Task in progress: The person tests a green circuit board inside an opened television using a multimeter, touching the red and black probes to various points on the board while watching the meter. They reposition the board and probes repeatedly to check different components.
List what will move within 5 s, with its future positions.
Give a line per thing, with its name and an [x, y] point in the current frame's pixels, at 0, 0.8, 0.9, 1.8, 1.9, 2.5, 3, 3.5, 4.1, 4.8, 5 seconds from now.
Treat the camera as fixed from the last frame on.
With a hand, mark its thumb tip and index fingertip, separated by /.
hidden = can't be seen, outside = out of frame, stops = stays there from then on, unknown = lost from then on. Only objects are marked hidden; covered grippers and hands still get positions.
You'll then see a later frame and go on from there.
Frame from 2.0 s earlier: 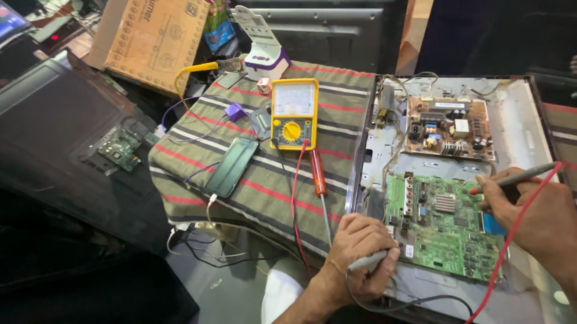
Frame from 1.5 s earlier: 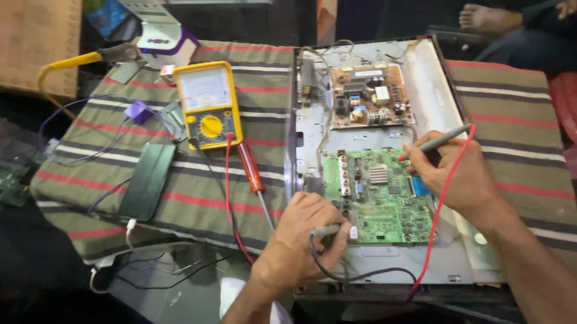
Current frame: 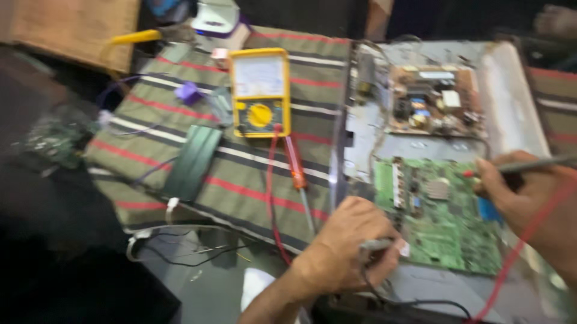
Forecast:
grey multimeter probe with red tip and lead: [523, 167] [503, 165] [503, 165] [529, 170] [528, 171] [528, 173] [528, 173] [513, 170] [530, 173] [504, 171] [501, 170]
grey multimeter probe with black lead: [379, 245] [383, 240] [383, 239] [374, 253] [372, 254] [370, 258] [370, 259] [382, 250] [367, 258] [378, 249] [378, 246]
right hand: [482, 165]/[484, 175] [486, 159]/[485, 165] [488, 160]/[487, 164] [487, 168]/[485, 174] [485, 167]/[484, 175] [484, 170]/[482, 178] [485, 173]/[484, 178] [483, 161]/[487, 172] [488, 171]/[491, 178] [484, 160]/[481, 175] [476, 155]/[470, 176]

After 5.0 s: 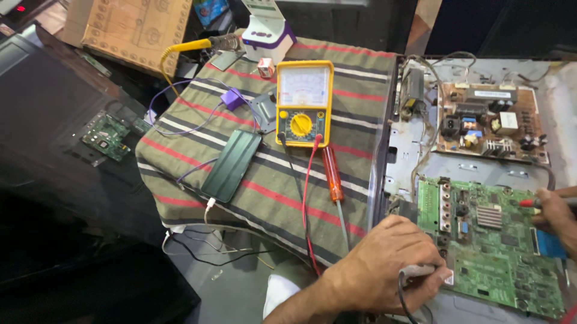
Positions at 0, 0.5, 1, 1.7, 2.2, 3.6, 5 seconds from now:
grey multimeter probe with red tip and lead: [559, 202] [569, 200] outside outside outside outside [570, 208]
grey multimeter probe with black lead: [418, 271] [417, 269] [401, 281] [400, 284] [411, 280] [403, 281] [415, 279]
right hand: [529, 183]/[520, 205] [537, 191]/[539, 203] [539, 203]/[536, 211] [541, 204]/[537, 214] [544, 200]/[542, 212] [544, 205]/[541, 213] [546, 202]/[546, 207]

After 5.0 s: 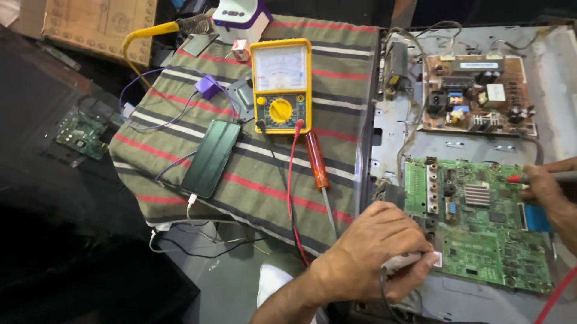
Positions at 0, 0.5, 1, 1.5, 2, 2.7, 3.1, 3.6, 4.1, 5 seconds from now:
grey multimeter probe with red tip and lead: [554, 177] [554, 177] [553, 179] [563, 179] [566, 225] [491, 298] [489, 303] [488, 305] [489, 305] [492, 297]
grey multimeter probe with black lead: [403, 261] [405, 261] [406, 263] [405, 265] [389, 256] [479, 123] [486, 154] [493, 163] [495, 165] [503, 160]
left hand: [430, 263]/[418, 259] [432, 263]/[418, 259] [433, 266]/[420, 260] [433, 265]/[419, 262] [426, 262]/[424, 254] [509, 154]/[495, 150] [507, 179]/[496, 171] [508, 184]/[497, 176] [510, 185]/[498, 179] [509, 184]/[496, 170]
right hand: [531, 173]/[531, 177] [529, 169]/[529, 179] [536, 169]/[536, 179] [540, 179]/[541, 185] [511, 230]/[506, 224] [457, 280]/[448, 257] [453, 285]/[450, 265] [453, 283]/[447, 258] [454, 281]/[451, 260] [457, 285]/[447, 257]

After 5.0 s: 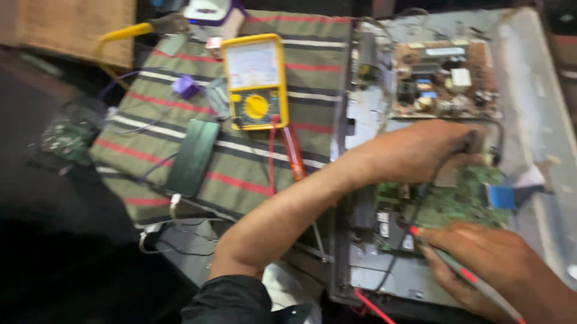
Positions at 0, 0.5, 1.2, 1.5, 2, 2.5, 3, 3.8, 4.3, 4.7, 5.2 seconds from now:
grey multimeter probe with red tip and lead: [465, 273] [449, 244] [561, 202] [543, 205] [541, 206] [539, 207] [539, 207] [490, 169] [493, 169] [495, 169] [541, 203]
grey multimeter probe with black lead: [472, 141] [474, 134] [440, 146] [434, 158] [434, 158] [435, 160] [434, 160] [452, 154] [453, 150] [452, 151] [439, 158]
left hand: [479, 164]/[467, 152] [473, 157]/[470, 146] [466, 167]/[468, 159] [456, 176]/[467, 163] [456, 176]/[467, 164] [456, 177]/[468, 163] [456, 177]/[469, 164] [459, 171]/[475, 159] [459, 169]/[473, 159] [462, 172]/[477, 159] [458, 176]/[472, 164]
right hand: [434, 263]/[423, 238] [429, 237]/[427, 226] [512, 190]/[509, 174] [499, 194]/[495, 178] [496, 192]/[494, 177] [495, 194]/[492, 176] [496, 196]/[494, 175] [464, 175]/[462, 162] unknown

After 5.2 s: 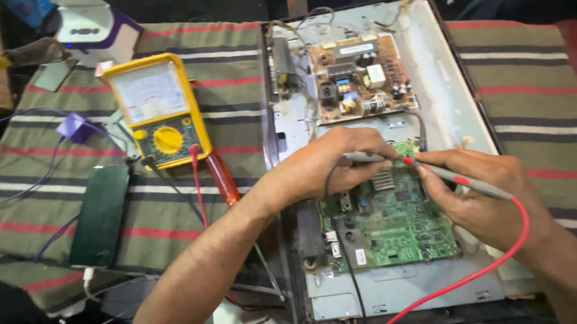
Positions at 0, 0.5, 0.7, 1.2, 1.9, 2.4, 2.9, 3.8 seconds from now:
grey multimeter probe with red tip and lead: [460, 179] [523, 173] [517, 189] [506, 239] [405, 269] [396, 279] [384, 297] [371, 321]
grey multimeter probe with black lead: [366, 157] [301, 112] [292, 108] [287, 114] [280, 123] [261, 126] [239, 127] [216, 117]
left hand: [387, 171]/[396, 157] [349, 122]/[355, 118] [331, 118]/[340, 116] [329, 122]/[333, 132] [323, 128]/[325, 146] [304, 120]/[310, 141] [280, 113]/[293, 134] [234, 96]/[273, 117]
right hand: [424, 178]/[418, 159] [502, 160]/[490, 156] [498, 171]/[488, 162] [470, 223]/[466, 213] [405, 288]/[411, 275] [397, 309]/[399, 289] [399, 318]/[394, 304] outside

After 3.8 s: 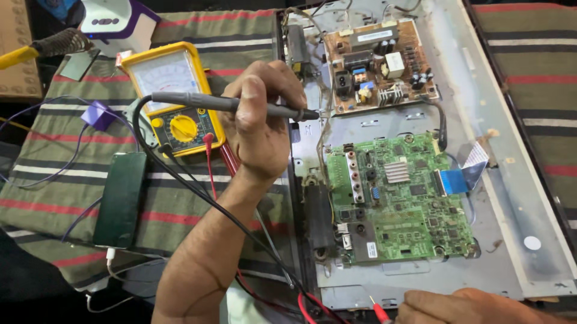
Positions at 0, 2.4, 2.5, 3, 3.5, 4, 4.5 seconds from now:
grey multimeter probe with red tip and lead: [382, 315] [334, 310] [332, 304] [325, 306] [367, 321] outside outside
grey multimeter probe with black lead: [230, 104] [219, 43] [223, 32] [242, 24] [242, 26] [236, 50] [242, 55]
opened television with circuit boards: [401, 142] [401, 142] [401, 142] [405, 138] [421, 145] [462, 154] [466, 154]
left hand: [248, 83]/[287, 106] [217, 16]/[245, 26] [210, 13]/[257, 19] [216, 13]/outside [213, 20]/[258, 6] [238, 29]/[254, 18] [246, 10]/[264, 21]
right hand: outside/[412, 322] [319, 318]/[310, 295] [315, 315]/[308, 292] [326, 316]/[313, 298] outside/[355, 318] outside outside

